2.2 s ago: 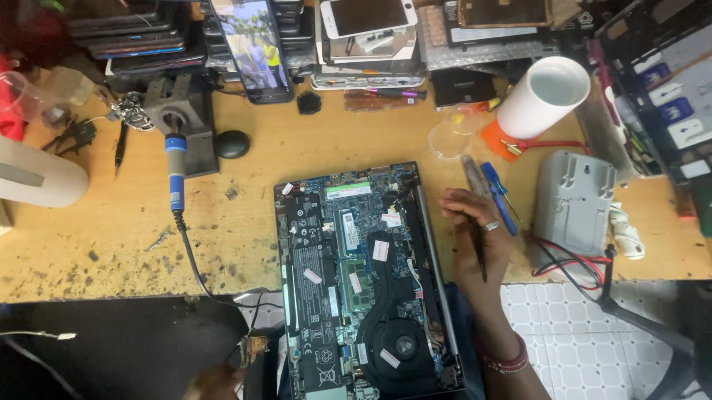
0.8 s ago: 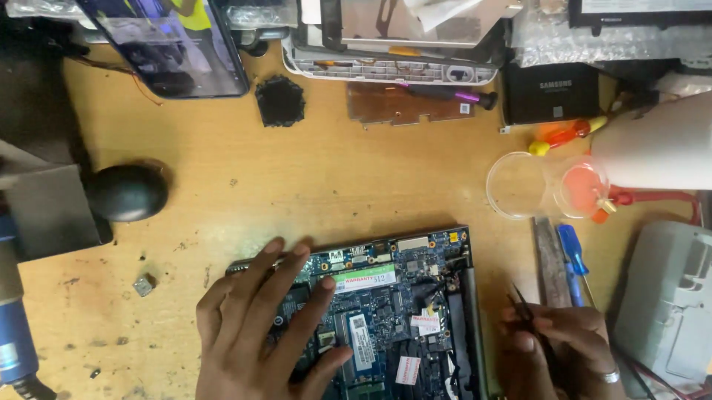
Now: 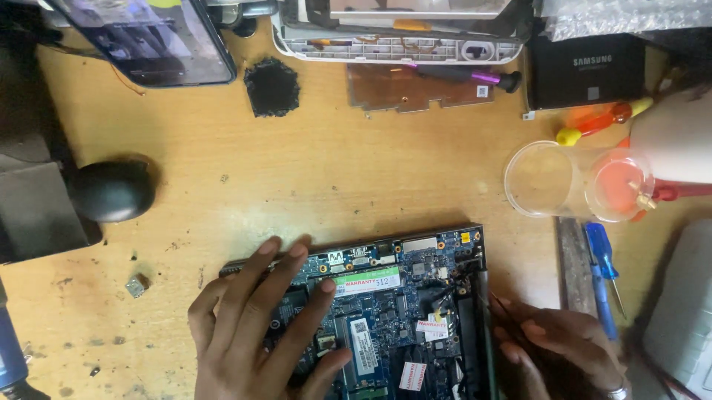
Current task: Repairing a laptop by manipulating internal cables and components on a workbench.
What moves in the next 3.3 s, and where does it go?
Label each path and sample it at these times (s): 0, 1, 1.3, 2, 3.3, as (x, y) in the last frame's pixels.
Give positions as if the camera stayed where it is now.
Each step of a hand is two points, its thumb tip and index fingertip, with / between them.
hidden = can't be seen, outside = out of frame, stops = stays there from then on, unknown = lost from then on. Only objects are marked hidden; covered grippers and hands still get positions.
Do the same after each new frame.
black tweezers: (521, 342) (512, 337) (512, 337) (510, 336) (534, 350)
right hand: (504, 349)/(534, 340) (506, 360)/(542, 351) (506, 363)/(539, 353) (525, 357)/(518, 323) (497, 339)/(522, 327)

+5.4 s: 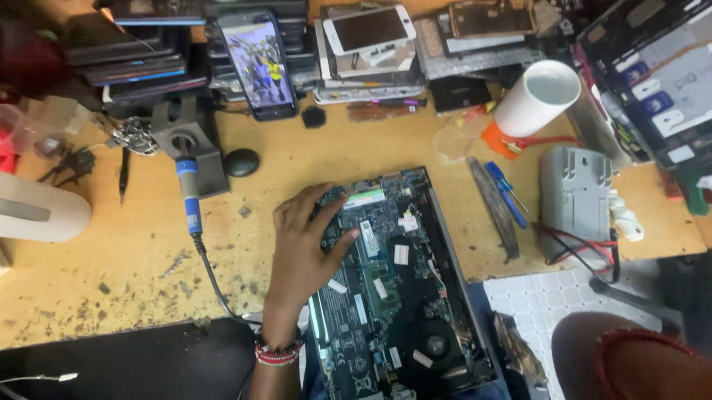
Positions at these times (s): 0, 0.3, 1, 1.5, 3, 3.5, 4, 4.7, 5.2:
black tweezers: hidden hidden (512, 237) (448, 204) (436, 216) (435, 214) (447, 222) (448, 224) (440, 208)
left hand: (358, 233)/(349, 200) (358, 234)/(348, 202) (350, 236)/(338, 204) (351, 234)/(339, 201) (343, 234)/(328, 202) (344, 232)/(330, 201) (345, 233)/(331, 200) (348, 234)/(335, 198) (354, 232)/(341, 200)

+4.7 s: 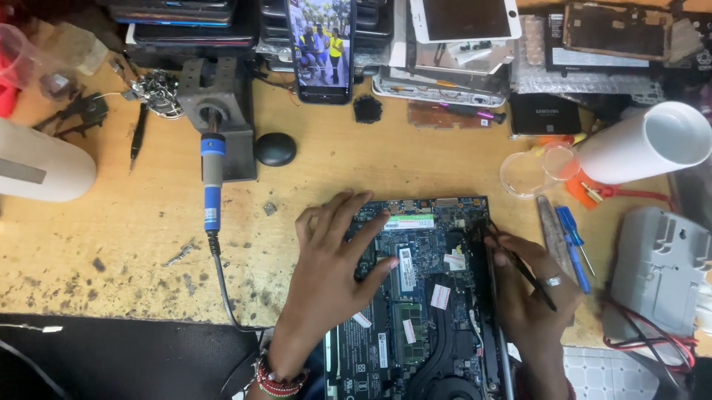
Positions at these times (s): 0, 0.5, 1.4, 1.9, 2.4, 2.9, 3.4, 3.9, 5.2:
black tweezers: (523, 268) (518, 248) (521, 268) (520, 270) (522, 270) (543, 255) stops
right hand: (499, 255)/(503, 241) (499, 250)/(501, 227) (499, 254)/(499, 236) (499, 255)/(498, 239) (502, 255)/(501, 239) (532, 257)/(547, 252) (551, 269)/(557, 275) (549, 270)/(552, 275) (544, 274)/(550, 284)

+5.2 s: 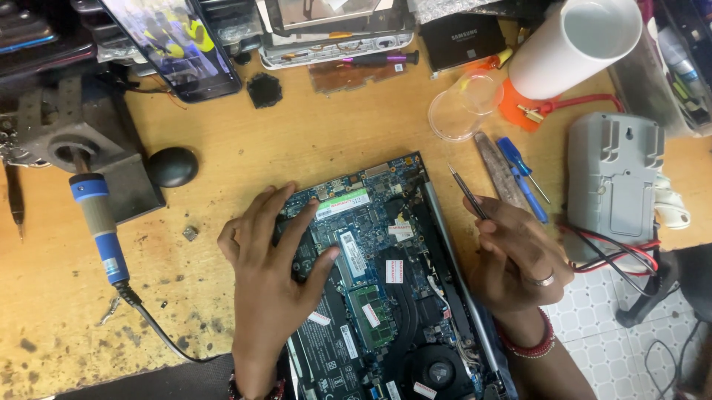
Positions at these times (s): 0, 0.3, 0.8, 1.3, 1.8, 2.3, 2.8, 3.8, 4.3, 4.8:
black tweezers: (475, 206) (473, 204) (475, 198) (461, 196) (462, 202) (460, 223) (448, 235) (457, 199) (461, 197) (466, 194)
left hand: (343, 246)/(318, 204) (341, 248)/(316, 207) (326, 259)/(301, 215) (324, 260)/(299, 215) (327, 257)/(302, 212) (328, 256)/(303, 210) (329, 257)/(304, 210) (336, 259)/(290, 205) (322, 251)/(284, 204) (318, 253)/(283, 205)
right hand: (483, 225)/(490, 236) (489, 228)/(493, 236) (494, 225)/(500, 225) (474, 219)/(473, 210) (457, 213)/(464, 206) (445, 220)/(452, 212) (426, 228)/(425, 217) (447, 215)/(432, 199) (453, 217)/(433, 197) (446, 216)/(439, 200)

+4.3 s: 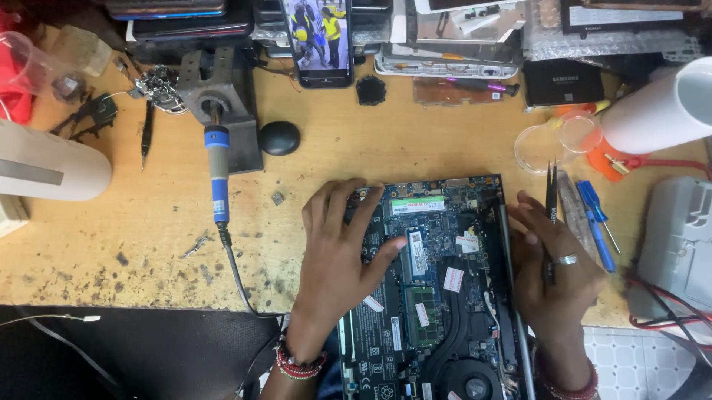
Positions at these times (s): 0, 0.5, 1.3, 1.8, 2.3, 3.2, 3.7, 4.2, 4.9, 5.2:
black tweezers: (551, 220) (556, 219) (557, 218) (556, 232) (523, 233) (519, 242) (515, 242) (516, 240) (512, 239) (509, 239)
right hand: (536, 238)/(523, 214) (529, 235)/(528, 218) (541, 230)/(545, 206) (556, 236)/(556, 212) (510, 245)/(521, 236) (504, 246)/(504, 241) stops

